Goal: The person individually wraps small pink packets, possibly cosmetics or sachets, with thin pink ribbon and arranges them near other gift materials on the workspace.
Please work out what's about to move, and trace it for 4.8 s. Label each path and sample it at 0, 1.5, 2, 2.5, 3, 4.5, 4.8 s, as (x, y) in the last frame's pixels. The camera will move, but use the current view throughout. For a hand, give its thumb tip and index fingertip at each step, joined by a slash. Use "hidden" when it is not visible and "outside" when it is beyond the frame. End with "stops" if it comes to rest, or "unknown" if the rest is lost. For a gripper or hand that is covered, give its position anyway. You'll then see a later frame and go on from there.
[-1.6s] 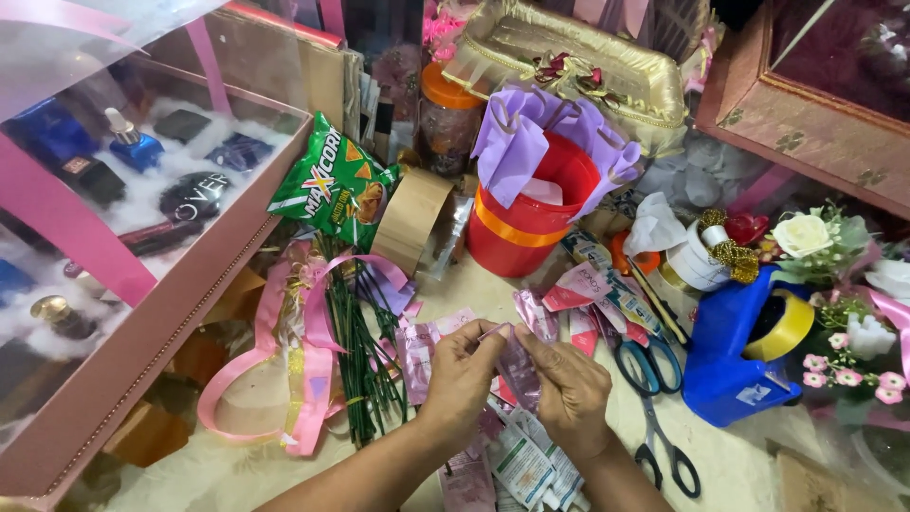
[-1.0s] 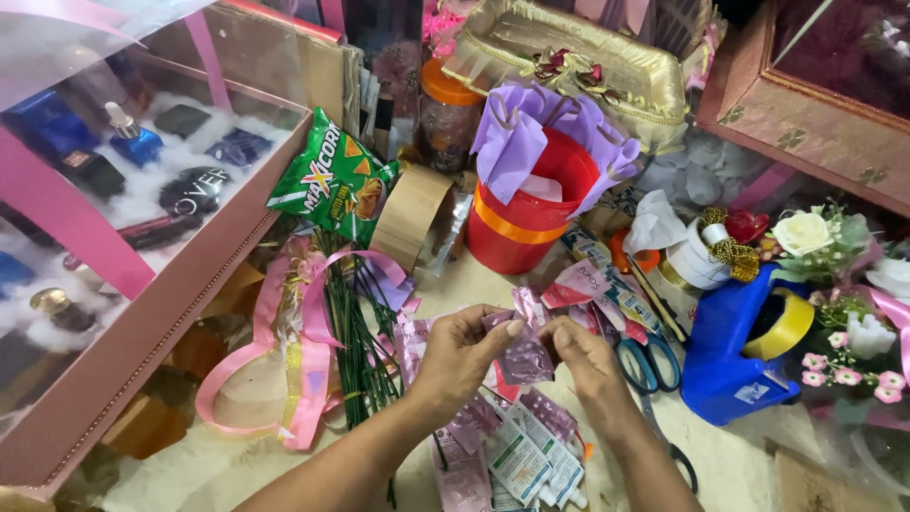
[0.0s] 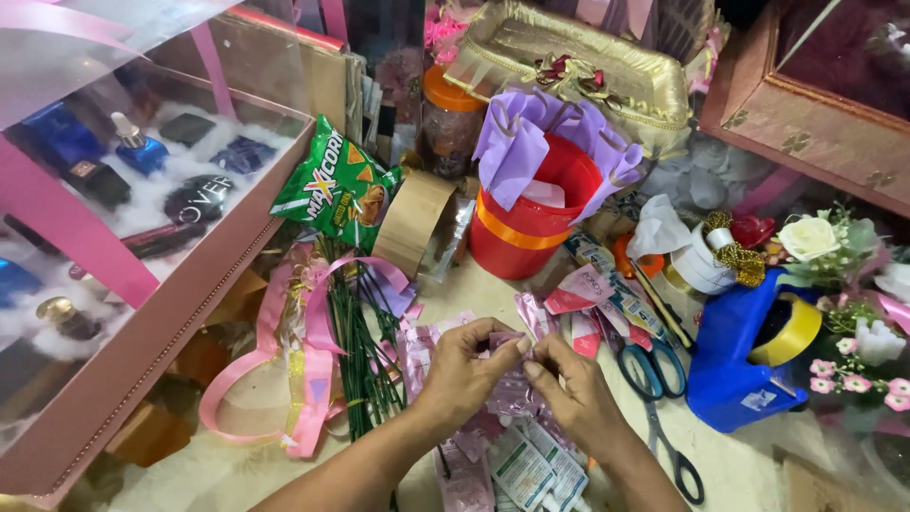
shiny pink foil sachet: (518, 378) (519, 369) (515, 376) (518, 380) (519, 377) (540, 390) (535, 392)
left hand: (527, 342)/(527, 348) (523, 336)/(521, 330) (521, 346)/(528, 336) (522, 352)/(524, 348) (528, 347)/(531, 342) (542, 368)/(558, 354) (540, 364)/(556, 349)
right hand: (528, 366)/(536, 376) (539, 343)/(530, 353) (531, 354)/(526, 352) (532, 354)/(536, 368) (538, 352)/(526, 358) (557, 355)/(553, 369) (559, 353)/(548, 365)

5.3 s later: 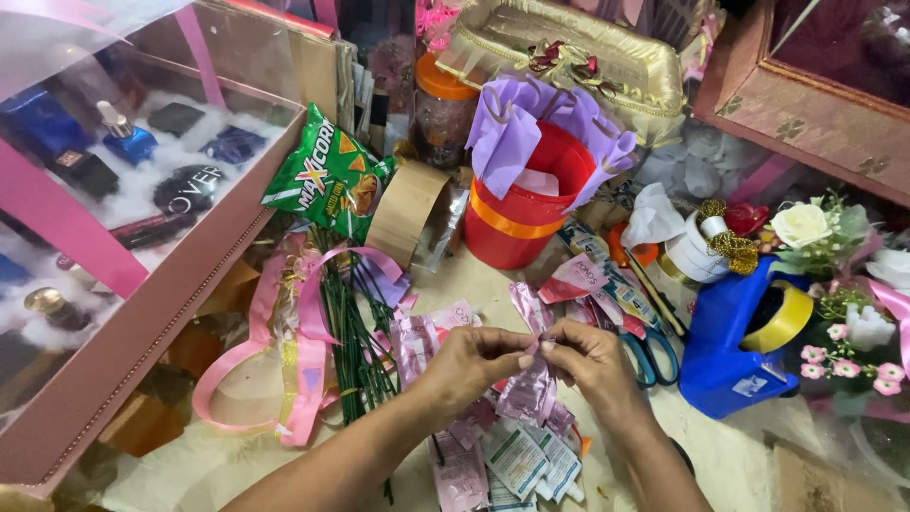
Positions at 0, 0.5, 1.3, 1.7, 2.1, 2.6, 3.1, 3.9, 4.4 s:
shiny pink foil sachet: (529, 384) (531, 393) (537, 394) (523, 381) (524, 382) (519, 379) stops
left hand: (532, 362)/(537, 349) (532, 369)/(531, 366) (537, 356)/(532, 368) (529, 341)/(523, 359) (525, 343)/(522, 359) (527, 340)/(525, 347) (519, 339)/(522, 346) (518, 337)/(523, 333) (517, 341)/(512, 345)
right hand: (542, 347)/(539, 361) (536, 353)/(541, 373) (539, 342)/(555, 370) (536, 347)/(542, 366) (536, 351)/(527, 365) (532, 349)/(526, 362) (528, 352)/(522, 359) (525, 351)/(521, 356) (527, 352)/(525, 369)

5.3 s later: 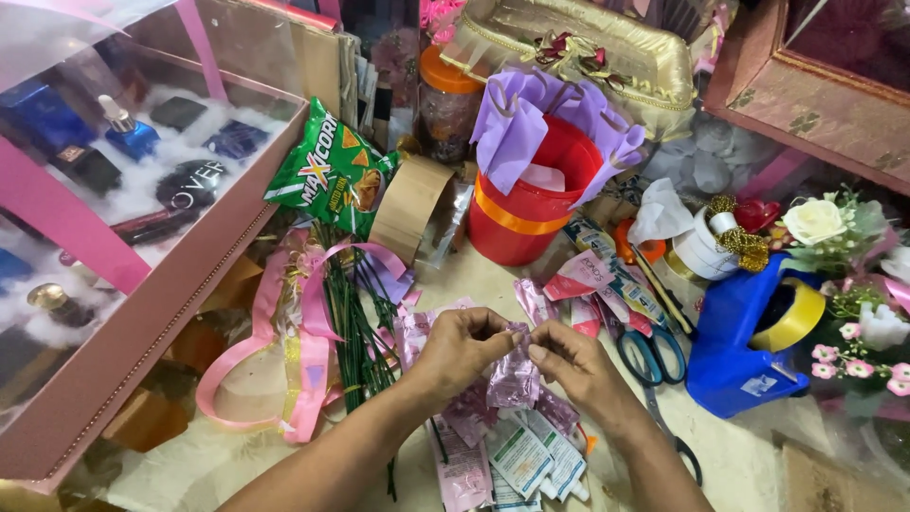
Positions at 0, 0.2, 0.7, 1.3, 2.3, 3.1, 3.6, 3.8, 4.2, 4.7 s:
shiny pink foil sachet: (513, 371) (515, 376) (519, 390) (534, 381) (525, 388) (517, 370) (518, 376) (521, 379) (516, 370) (510, 372)
left hand: (521, 335)/(517, 341) (523, 342)/(520, 349) (531, 364)/(524, 369) (539, 357)/(528, 326) (541, 350)/(533, 359) (524, 330)/(527, 337) (520, 341)/(518, 348) (526, 340)/(523, 349) (513, 330)/(515, 336) (518, 328)/(515, 340)
right hand: (531, 351)/(529, 361) (530, 349)/(538, 363) (528, 353)/(545, 365) (553, 338)/(555, 353) (538, 344)/(541, 358) (538, 346)/(536, 358) (529, 340)/(517, 351) (534, 341)/(527, 357) (524, 351)/(505, 341) (518, 352)/(508, 361)

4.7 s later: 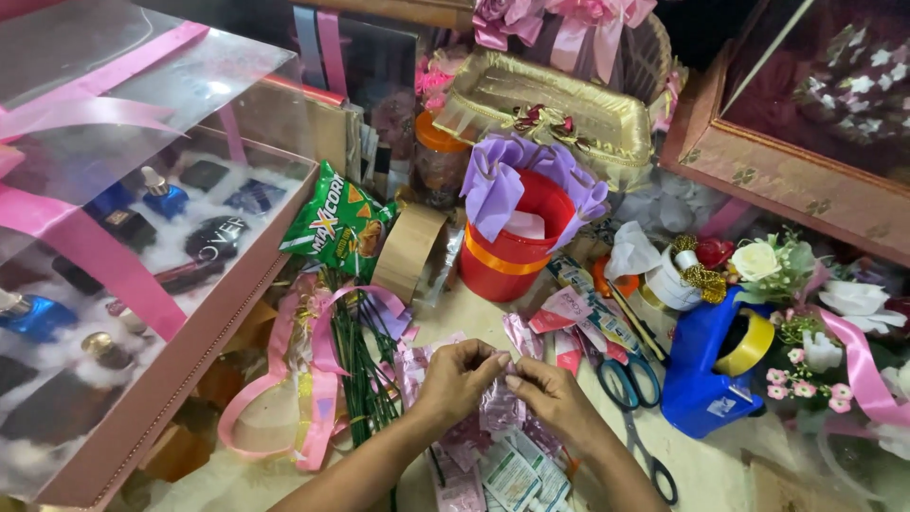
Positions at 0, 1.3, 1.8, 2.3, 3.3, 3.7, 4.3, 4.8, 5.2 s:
shiny pink foil sachet: (500, 398) (532, 435) (534, 426) (530, 425) (534, 427) (534, 417) (525, 414) (528, 406) (541, 402)
piece of clear tape: hidden hidden hidden hidden (745, 391) (738, 394) (736, 393) (716, 413) (570, 421)
left hand: (507, 358)/(504, 369) (539, 398)/(535, 404) (544, 393)/(534, 403) (542, 395)/(531, 405) (544, 396)/(535, 406) (535, 386)/(527, 396) (536, 387)/(528, 392) (537, 392)/(536, 392) (538, 394)/(542, 394)
right hand: (507, 380)/(498, 388) (545, 421)/(566, 439) (769, 377)/(775, 380) (744, 370)/(735, 387) (739, 403)/(733, 419) (735, 402)/(724, 418) (733, 404)/(727, 430) (707, 422)/(705, 449) (582, 408)/(607, 441)

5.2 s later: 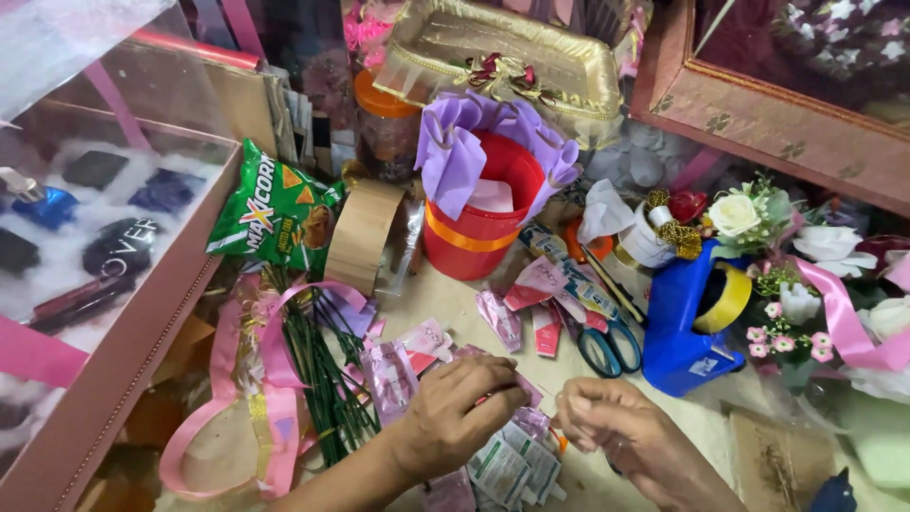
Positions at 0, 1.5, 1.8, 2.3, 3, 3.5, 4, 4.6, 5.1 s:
shiny pink foil sachet: (523, 402) (520, 405) (511, 402) (486, 368) (486, 368) (472, 368) (474, 379) (504, 392) (494, 389)
piece of clear tape: (555, 412) (528, 384) (514, 374) hidden hidden hidden hidden hidden hidden
left hand: (520, 395)/(523, 392) (517, 385)/(520, 376) (497, 370)/(506, 367) (492, 352)/(493, 350) (479, 360)/(494, 340) (478, 342)/(484, 342) (484, 338)/(486, 342) (498, 360)/(502, 362) (488, 355)/(487, 366)
right hand: (567, 397)/(595, 428) (530, 390)/(556, 411) (526, 384)/(526, 398) (492, 368)/(485, 381) (494, 356)/(491, 372) (484, 358)/(486, 360) (485, 360)/(483, 353) (513, 369)/(508, 384) (503, 369)/(514, 401)

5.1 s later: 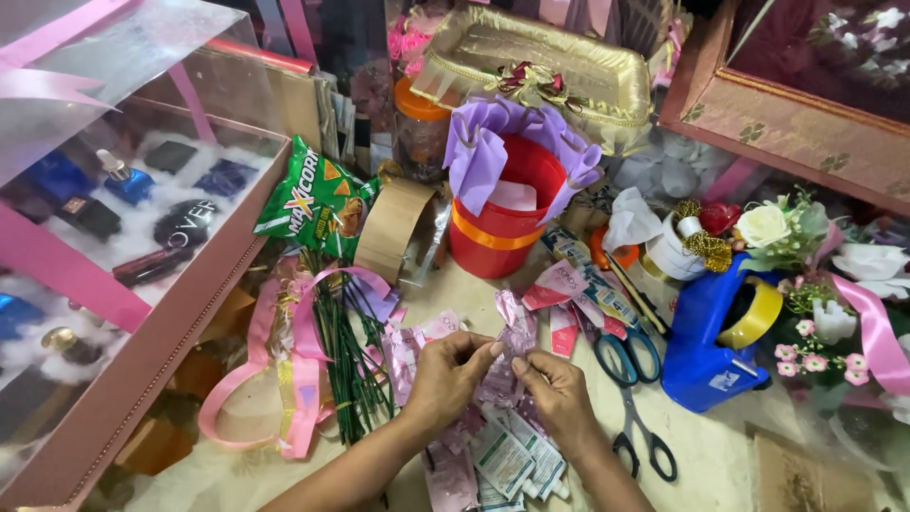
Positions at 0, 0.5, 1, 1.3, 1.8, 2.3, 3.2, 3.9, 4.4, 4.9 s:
shiny pink foil sachet: (502, 373) (485, 377) (494, 393) (510, 382) (515, 370) (515, 371) (547, 286) (535, 285) stops
pale pink and coral sachet: hidden hidden hidden hidden hidden hidden (478, 368) (521, 358) (516, 350) (510, 377)
left hand: (501, 345)/(500, 356) (494, 339)/(489, 349) (504, 351)/(497, 359) (515, 372)/(505, 379) (512, 369)/(511, 362) (506, 370)/(499, 377) (467, 327)/(471, 316) (508, 377)/(509, 334) (507, 378)/(523, 372) (506, 355)/(511, 351)
right hand: (516, 361)/(525, 393) (514, 366)/(503, 365) (513, 371)/(511, 393) (530, 367)/(524, 391) (534, 362)/(520, 372) (536, 366)/(531, 381) (572, 329)/(565, 286) (538, 366)/(532, 345) (533, 351)/(517, 330) (522, 354)/(505, 342)

